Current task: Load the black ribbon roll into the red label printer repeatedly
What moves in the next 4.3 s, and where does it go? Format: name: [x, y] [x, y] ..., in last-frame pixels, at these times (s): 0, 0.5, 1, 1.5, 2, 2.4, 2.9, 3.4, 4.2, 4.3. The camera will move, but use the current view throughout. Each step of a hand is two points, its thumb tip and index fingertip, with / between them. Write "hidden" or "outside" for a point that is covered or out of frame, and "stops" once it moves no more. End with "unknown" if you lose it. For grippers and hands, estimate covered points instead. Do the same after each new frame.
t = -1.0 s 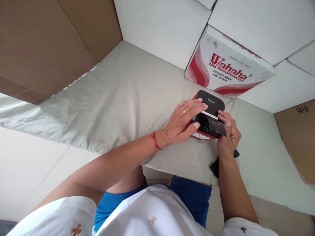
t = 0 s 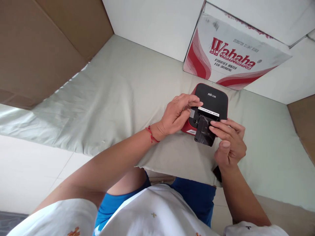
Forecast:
black ribbon roll: [205, 130] [206, 130] [206, 130] [207, 124] [209, 107] [242, 136] [204, 158] stops
black ribbon roll: [217, 174] [217, 174] [217, 174] [217, 174] [217, 174] [217, 174] [228, 159] [234, 148] [213, 123] [214, 124]
left hand: [189, 110]/[201, 101] [192, 112]/[191, 90] [191, 112]/[191, 87] [193, 112]/[196, 92] [192, 106]/[194, 93] [192, 106]/[193, 96] [191, 106]/[192, 97] [188, 101]/[190, 98] [197, 133]/[211, 118] [198, 132]/[210, 124]
right hand: [222, 142]/[206, 131] [224, 145]/[207, 136] [223, 142]/[206, 137] [220, 106]/[216, 109] [210, 109]/[207, 105] [248, 126]/[248, 123] [232, 145]/[232, 140] [238, 135]/[234, 125] [203, 108]/[200, 108] [201, 108]/[201, 110]

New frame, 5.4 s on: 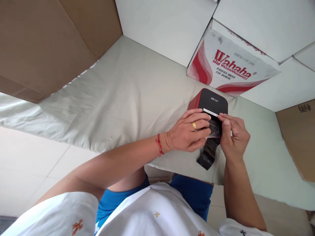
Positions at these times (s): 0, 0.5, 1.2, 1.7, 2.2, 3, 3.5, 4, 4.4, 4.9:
black ribbon roll: [208, 155] [208, 155] [208, 155] [208, 155] [208, 155] [208, 155] [208, 155] [208, 155] [208, 155] [221, 159]
black ribbon roll: [214, 128] [213, 121] [208, 127] [207, 126] [207, 127] [208, 123] [211, 121] [240, 132] [226, 156] [226, 156]
left hand: [203, 138]/[212, 135] [197, 110]/[205, 105] [198, 115]/[199, 97] [195, 118]/[197, 90] [197, 115]/[196, 92] [198, 114]/[197, 97] stops
right hand: [225, 119]/[214, 119] [228, 120]/[214, 119] [223, 135]/[206, 128] [220, 133]/[207, 129] [217, 132]/[207, 129] [232, 116]/[219, 119] [207, 115]/[203, 112] [247, 129]/[245, 126] [231, 139]/[230, 136] [224, 153]/[217, 148]

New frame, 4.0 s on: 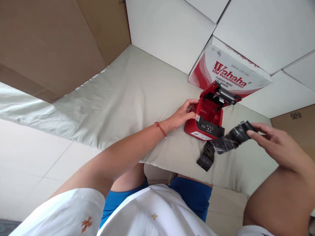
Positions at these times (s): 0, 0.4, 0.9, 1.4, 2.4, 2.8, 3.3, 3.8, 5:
black ribbon roll: [206, 158] [206, 158] [220, 158] [210, 122] [213, 127] [214, 129] [212, 128] [212, 130] [216, 128]
black ribbon roll: [237, 135] [225, 156] stops
left hand: [199, 116]/[198, 103] [199, 116]/[198, 104] [199, 116]/[199, 104] [199, 117]/[199, 104] [200, 116]/[199, 104] [200, 117]/[199, 105] [199, 117]/[200, 105] [209, 140]/[214, 135] [199, 116]/[205, 108]
right hand: [244, 132]/[242, 130] [229, 142]/[228, 139] [223, 154]/[216, 150] [214, 117]/[210, 115] [204, 117]/[206, 121] [210, 113]/[206, 114] [240, 95]/[233, 94] [239, 101]/[231, 98] [228, 128]/[216, 124]

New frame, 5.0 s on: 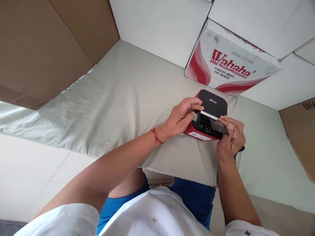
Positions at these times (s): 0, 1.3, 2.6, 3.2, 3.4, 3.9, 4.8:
black ribbon roll: [217, 126] [217, 126] [217, 150] [206, 157] stops
black ribbon roll: [240, 149] [240, 149] [240, 149] [231, 155] [230, 155] [221, 119] [213, 127]
left hand: [196, 114]/[203, 105] [196, 115]/[193, 89] [184, 113]/[183, 112] [184, 115]/[186, 114] [185, 116]/[187, 114] [184, 116]/[187, 116] [201, 133]/[209, 128]
right hand: [230, 126]/[217, 121] [229, 121]/[216, 128] [223, 139]/[223, 137] [238, 146]/[235, 142] [232, 148]/[230, 143] [228, 115]/[226, 109] [205, 115]/[202, 115]

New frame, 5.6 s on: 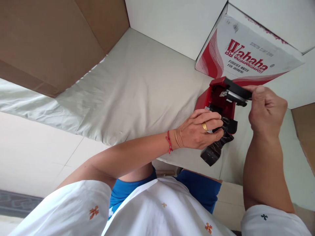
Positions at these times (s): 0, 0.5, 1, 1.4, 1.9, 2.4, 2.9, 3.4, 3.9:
black ribbon roll: [225, 125] [228, 116] [228, 116] [228, 116] [228, 116] [219, 124] [219, 125] [217, 125] [227, 111]
left hand: [216, 136]/[221, 137] [213, 132]/[224, 116] [209, 110]/[216, 103] [207, 110]/[212, 108] [210, 107]/[211, 106] [209, 99]/[210, 87] [207, 100]/[210, 91] [219, 98]/[220, 77] [209, 102]/[210, 81]
right hand: [255, 87]/[239, 89] [237, 117]/[223, 110] [238, 118]/[221, 110] [235, 120]/[220, 115] [234, 120]/[219, 113] [232, 129]/[222, 119] [234, 135]/[220, 124] [233, 133]/[220, 126] [244, 136]/[250, 114]

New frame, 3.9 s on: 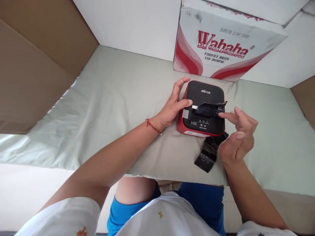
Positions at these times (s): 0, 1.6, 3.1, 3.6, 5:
black ribbon roll: [209, 109] [209, 109] [202, 125] [202, 120] [241, 143]
left hand: [190, 103]/[189, 79] [183, 91]/[192, 78] [186, 113]/[185, 79] [185, 116]/[185, 77] [184, 92]/[185, 94]
right hand: [233, 135]/[234, 108] [228, 126]/[229, 106] [222, 138]/[206, 128] [219, 135]/[204, 127] [243, 131]/[242, 133]

